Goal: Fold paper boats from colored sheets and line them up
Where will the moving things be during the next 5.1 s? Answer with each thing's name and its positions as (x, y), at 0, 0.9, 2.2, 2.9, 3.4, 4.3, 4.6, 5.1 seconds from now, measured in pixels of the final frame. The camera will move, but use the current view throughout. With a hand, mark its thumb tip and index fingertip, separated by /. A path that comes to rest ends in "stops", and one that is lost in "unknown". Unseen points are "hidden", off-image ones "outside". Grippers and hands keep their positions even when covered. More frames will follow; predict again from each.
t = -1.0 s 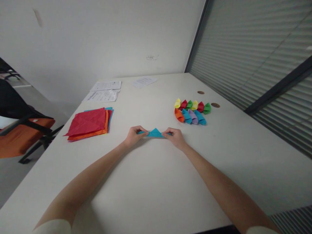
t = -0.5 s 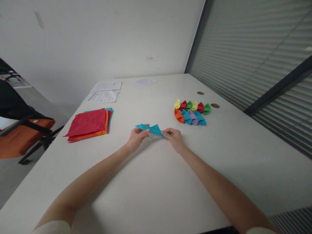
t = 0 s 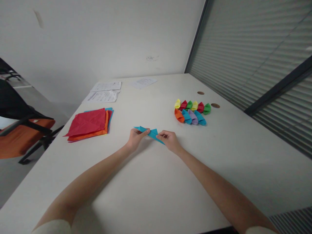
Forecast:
blue folded paper: (151, 133) (148, 126) (157, 131) (157, 130) stops
left hand: (150, 131)/(149, 131) (146, 126)/(144, 128) (155, 134)/(153, 136) (150, 129)/(149, 132) (148, 128)/(146, 132) stops
right hand: (156, 136)/(157, 138) (160, 131)/(159, 129) (157, 133)/(160, 138) (161, 130)/(165, 135) (165, 128)/(169, 134) stops

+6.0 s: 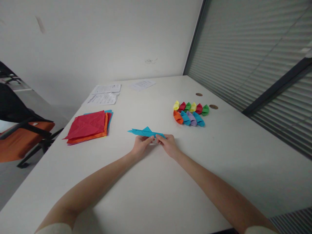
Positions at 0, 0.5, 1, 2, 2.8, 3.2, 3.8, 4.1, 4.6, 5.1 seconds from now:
blue folded paper: (147, 133) (143, 130) (143, 129) (143, 129) (142, 129) (142, 129) (141, 129) (134, 126) (146, 123) (152, 128)
left hand: (153, 136)/(153, 136) (149, 133)/(146, 136) (150, 135)/(148, 134) (149, 134)/(147, 134) (149, 134)/(147, 134) (149, 134)/(147, 134) (148, 134)/(146, 133) (143, 129)/(142, 129) (155, 128)/(152, 129) (163, 132)/(158, 133)
right hand: (156, 135)/(157, 142) (156, 140)/(151, 134) (156, 140)/(152, 134) (166, 135)/(159, 127) (163, 134)/(160, 132) (163, 134)/(158, 126) (163, 137)/(156, 138) (157, 136)/(155, 128) (160, 131)/(149, 134) (156, 132)/(145, 133)

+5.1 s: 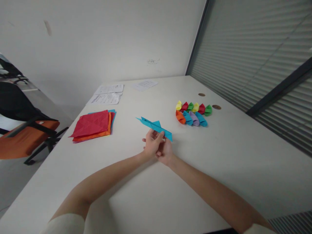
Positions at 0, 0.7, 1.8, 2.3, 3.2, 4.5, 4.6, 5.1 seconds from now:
blue folded paper: (156, 127) (150, 125) (150, 129) stops
left hand: (167, 131)/(162, 132) (158, 130)/(156, 130) (161, 135)/(161, 132) (162, 136)/(159, 135) (161, 136)/(158, 131) (161, 135)/(159, 133) stops
right hand: (159, 131)/(149, 132) (163, 135)/(158, 133) (162, 133)/(163, 134) (160, 135)/(161, 135) stops

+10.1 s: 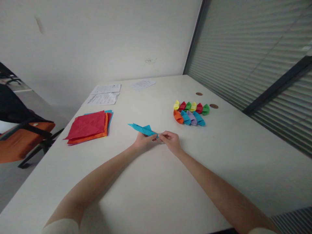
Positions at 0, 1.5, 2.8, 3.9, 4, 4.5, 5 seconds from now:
blue folded paper: (145, 131) (145, 130) (145, 129) (145, 141) (146, 145) (148, 148) (146, 145)
left hand: (159, 135)/(156, 137) (158, 135)/(155, 138) (158, 134)/(155, 137) (152, 135)/(153, 136) (154, 141)/(155, 142) (157, 141)/(157, 145) (156, 138)/(158, 138)

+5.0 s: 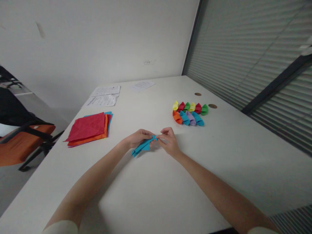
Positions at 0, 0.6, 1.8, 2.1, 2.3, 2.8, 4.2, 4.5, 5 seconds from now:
blue folded paper: (145, 146) (147, 142) (145, 148) (145, 147) (144, 146) (141, 147) (151, 136) stops
left hand: (154, 138)/(156, 138) (156, 136)/(157, 137) (156, 139)/(157, 143) (156, 139)/(155, 143) (155, 138)/(153, 142) (154, 140)/(152, 144) (154, 137)/(156, 141) (154, 137)/(156, 141) (154, 137)/(154, 143)

